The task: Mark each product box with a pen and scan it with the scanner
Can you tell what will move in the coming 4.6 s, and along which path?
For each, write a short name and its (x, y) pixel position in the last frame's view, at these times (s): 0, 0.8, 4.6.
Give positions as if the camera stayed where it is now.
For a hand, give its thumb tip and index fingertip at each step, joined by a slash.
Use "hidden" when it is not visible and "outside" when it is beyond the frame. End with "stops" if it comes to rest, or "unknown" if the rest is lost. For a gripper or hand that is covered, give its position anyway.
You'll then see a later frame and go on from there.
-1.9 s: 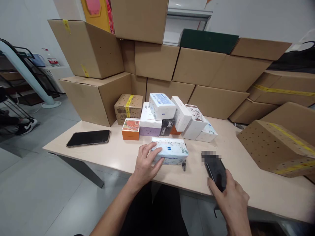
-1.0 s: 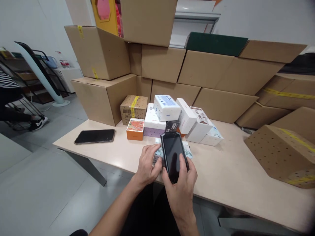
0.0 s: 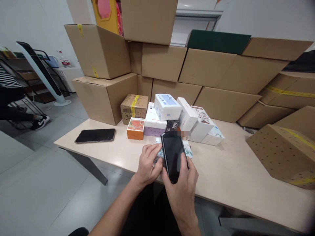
floral blue-and-white tissue pack: (172, 149) (172, 149) (223, 119)
long dotted cardboard box with yellow tape: (284, 155) (284, 155) (212, 154)
left hand: (160, 158)/(163, 145) (160, 159)/(162, 145) (132, 152)/(131, 145)
right hand: (165, 166)/(183, 153) (167, 168)/(186, 154) (223, 191)/(237, 159)

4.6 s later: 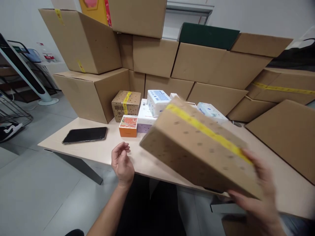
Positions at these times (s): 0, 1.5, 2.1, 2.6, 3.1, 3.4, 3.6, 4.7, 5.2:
long dotted cardboard box with yellow tape: (202, 147) (162, 156) (155, 149) (158, 146) (158, 145) (158, 144) (157, 144) stops
black and clear pen: hidden hidden hidden hidden hidden (195, 154) (205, 156) (220, 148) (216, 149)
left hand: (124, 150)/(123, 143) (114, 173)/(124, 154) (122, 169)/(118, 152) (129, 167)/(121, 154) (136, 170)/(141, 165) (153, 161)/(159, 155) (164, 158)/(166, 148) (172, 157)/(172, 148) (172, 158)/(172, 149)
right hand: (213, 182)/(225, 151) (201, 188)/(195, 170) (181, 174)/(184, 162) (186, 170)/(184, 162) (182, 159)/(178, 155) (197, 156)/(190, 153) (202, 161)/(203, 154) (192, 141)/(190, 145) (188, 142)/(186, 148)

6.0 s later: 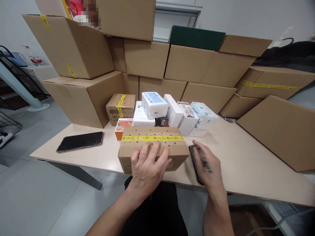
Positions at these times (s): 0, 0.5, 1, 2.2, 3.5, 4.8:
black handheld scanner: (197, 164) (197, 164) (200, 165) (177, 152) (177, 153) (212, 169)
long dotted cardboard box with yellow tape: (153, 148) (153, 147) (153, 146) (144, 147) (146, 148) (151, 146)
black and clear pen: (203, 159) hidden hidden hidden hidden (180, 152)
left hand: (168, 156)/(168, 148) (167, 153)/(166, 145) (167, 155)/(166, 146) (162, 156)/(162, 144) (162, 155)/(164, 140) (163, 155)/(165, 146)
right hand: (195, 151)/(192, 142) (184, 152)/(177, 147) (194, 171)/(211, 161) (169, 168)/(194, 154) (169, 169)/(190, 154) (205, 176)/(228, 167)

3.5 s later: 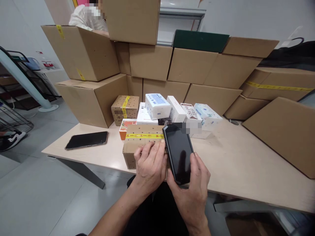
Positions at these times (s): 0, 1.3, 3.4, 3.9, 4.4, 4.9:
black handheld scanner: (179, 153) (215, 170) (209, 168) stops
floral blue-and-white tissue pack: (208, 115) (208, 115) (208, 115) (206, 116) (226, 127) (163, 147)
long dotted cardboard box with yellow tape: (149, 146) (154, 144) (279, 147) (260, 140) stops
left hand: (164, 154)/(166, 140) (165, 155)/(168, 145) (159, 159)/(164, 154) (160, 159)/(165, 156) (155, 153)/(157, 148) (141, 148)/(143, 142)
right hand: (171, 168)/(192, 153) (208, 177)/(232, 169) (258, 153)/outside (205, 117)/(219, 111) (236, 145)/(253, 133) (177, 155)/(175, 143)

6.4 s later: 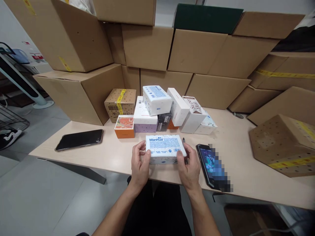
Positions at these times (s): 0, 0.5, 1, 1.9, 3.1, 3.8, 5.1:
floral blue-and-white tissue pack: (165, 148) (166, 146) (166, 147) (160, 144) (163, 147) (164, 147) (167, 141)
black and clear pen: (184, 142) (184, 142) (184, 142) (184, 150) (185, 196) (172, 196) (185, 154)
left hand: (148, 150)/(145, 141) (149, 155)/(143, 142) (150, 159)/(143, 137) (159, 159)/(143, 143) (163, 165)/(160, 156) (162, 165)/(162, 155) (166, 160)/(163, 148)
right hand: (180, 152)/(183, 143) (182, 154)/(188, 143) (181, 154)/(183, 142) (185, 158)/(186, 147) (174, 174)/(171, 158) (166, 163)/(165, 160) (190, 152)/(184, 142)

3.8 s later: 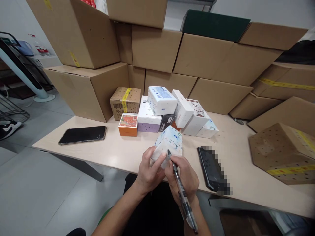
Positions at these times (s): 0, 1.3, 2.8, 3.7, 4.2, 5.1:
black handheld scanner: (214, 170) (214, 170) (181, 176) (182, 176) (215, 176) (219, 173)
floral blue-and-white tissue pack: (167, 146) (170, 141) (178, 139) (178, 139) (179, 143) (177, 140)
black and clear pen: (182, 191) (188, 155) (194, 150) stops
left hand: (165, 164)/(165, 155) (168, 160)/(166, 148) (172, 177)/(169, 163) (171, 176)/(173, 167) (171, 177)/(171, 164) (164, 170)/(164, 160)
right hand: (170, 162)/(169, 158) (191, 154)/(186, 143) (169, 188)/(191, 180) (168, 185)/(192, 180) (200, 182)/(232, 180) (168, 150)/(183, 139)

